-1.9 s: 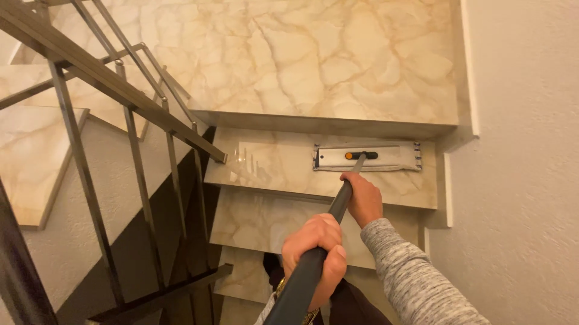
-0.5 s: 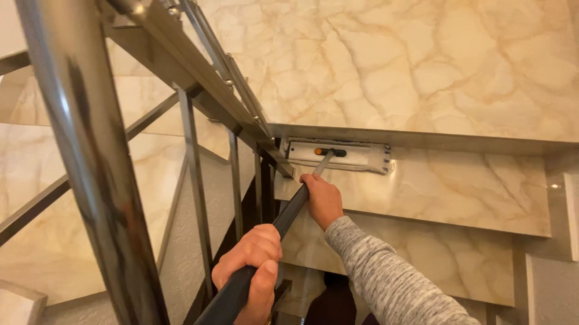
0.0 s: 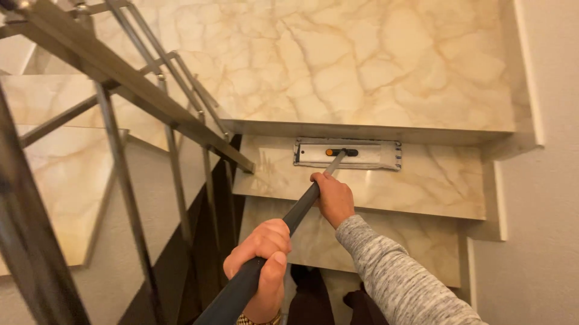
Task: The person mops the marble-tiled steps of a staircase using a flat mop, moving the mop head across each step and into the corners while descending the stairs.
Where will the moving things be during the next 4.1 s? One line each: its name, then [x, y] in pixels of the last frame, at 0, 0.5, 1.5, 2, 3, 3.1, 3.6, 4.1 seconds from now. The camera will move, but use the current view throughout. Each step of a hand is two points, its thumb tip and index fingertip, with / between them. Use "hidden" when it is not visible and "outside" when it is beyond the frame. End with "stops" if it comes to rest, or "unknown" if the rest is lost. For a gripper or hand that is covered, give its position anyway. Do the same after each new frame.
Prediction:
flat mop with dark handle: [334, 164] [419, 176] [445, 213] [429, 267] [414, 301] [415, 295] [424, 283] [397, 279]
left hand: [280, 252]/[277, 270] [444, 301]/[424, 313] outside outside outside outside outside outside
right hand: [318, 196]/[314, 182] [389, 201]/[378, 191] [405, 216]/[398, 206] [387, 249]/[384, 241] [380, 282]/[376, 270] [381, 278]/[377, 267] [393, 274]/[386, 265] [374, 274]/[367, 264]

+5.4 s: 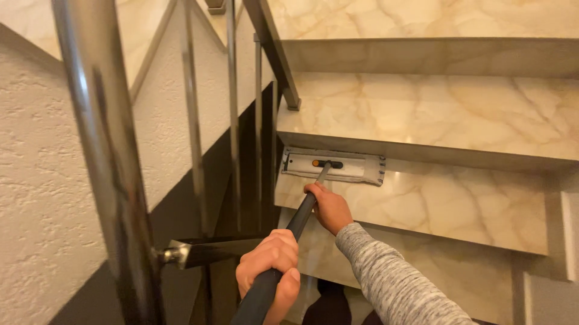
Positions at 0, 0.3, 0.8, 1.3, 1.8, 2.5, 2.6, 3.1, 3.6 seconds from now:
flat mop with dark handle: [323, 174] [376, 176] [501, 193] [563, 210] [576, 243] [535, 214] [525, 206] [497, 217] [447, 241]
left hand: [299, 270]/[287, 282] [388, 276]/[367, 290] outside outside outside outside outside outside outside
right hand: [315, 203]/[307, 193] [354, 204]/[345, 194] [434, 215]/[427, 204] [467, 223]/[460, 214] [469, 250]/[461, 238] [447, 234]/[441, 224] [441, 226]/[437, 216] [419, 236]/[412, 224] [376, 257]/[376, 243]

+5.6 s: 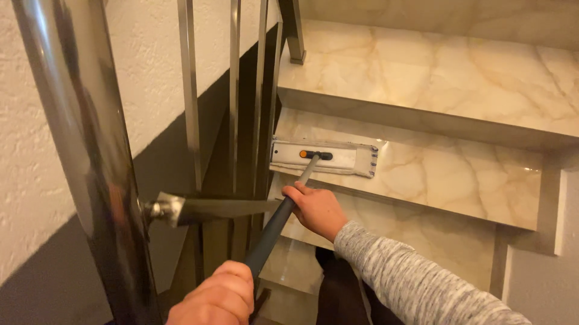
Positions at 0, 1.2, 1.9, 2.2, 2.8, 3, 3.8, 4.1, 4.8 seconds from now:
flat mop with dark handle: [308, 170] [510, 178] [501, 194] [482, 199] [466, 248] [463, 259] [462, 295] [461, 272] [469, 228]
left hand: [220, 296]/[231, 310] outside/[575, 322] [513, 300]/[480, 253] [465, 288]/[447, 289] outside outside outside outside [435, 311]/[424, 316]
right hand: [290, 206]/[288, 192] [456, 195]/[447, 181] [444, 197]/[443, 179] [437, 206]/[434, 188] [428, 240]/[426, 221] [427, 246]/[425, 228] [421, 264]/[421, 250] [424, 250]/[420, 235] [431, 222]/[426, 209]

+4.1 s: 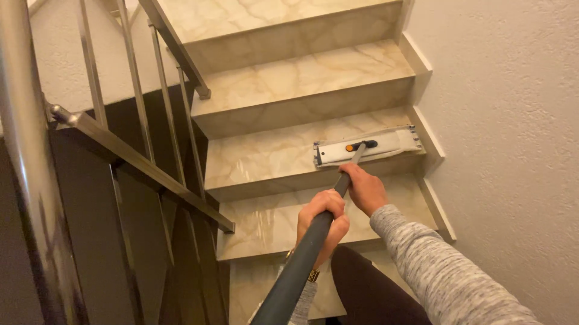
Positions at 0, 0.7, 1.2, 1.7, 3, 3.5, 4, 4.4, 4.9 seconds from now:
flat mop with dark handle: [357, 155] [354, 132] [351, 116] [307, 127] [228, 165] [257, 166] [301, 156] [341, 145] [381, 149]
left hand: [347, 215]/[338, 223] [343, 179]/[335, 184] [335, 157]/[329, 158] [299, 164]/[290, 171] [228, 211]/[220, 226] [252, 210]/[246, 225] [290, 196]/[284, 208] [335, 174]/[328, 185] [396, 181]/[389, 195]
right hand: [351, 183]/[340, 170] [349, 164]/[338, 153] [347, 152]/[338, 139] [312, 160]/[299, 147] [236, 198]/[226, 189] [259, 195]/[249, 184] [296, 185]/[287, 173] [328, 175]/[322, 163] [360, 181]/[351, 168]

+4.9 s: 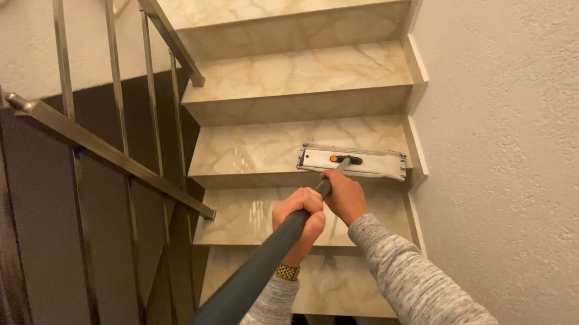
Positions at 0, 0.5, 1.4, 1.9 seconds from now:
flat mop with dark handle: [342, 166] [356, 203] [356, 198] [350, 199]
left hand: [326, 209]/[318, 222] [329, 233]/[323, 248] [361, 239]/[351, 244] [348, 232]/[342, 236]
right hand: [329, 191]/[323, 177] [328, 222]/[324, 208] [342, 226]/[334, 210] [338, 217]/[339, 203]

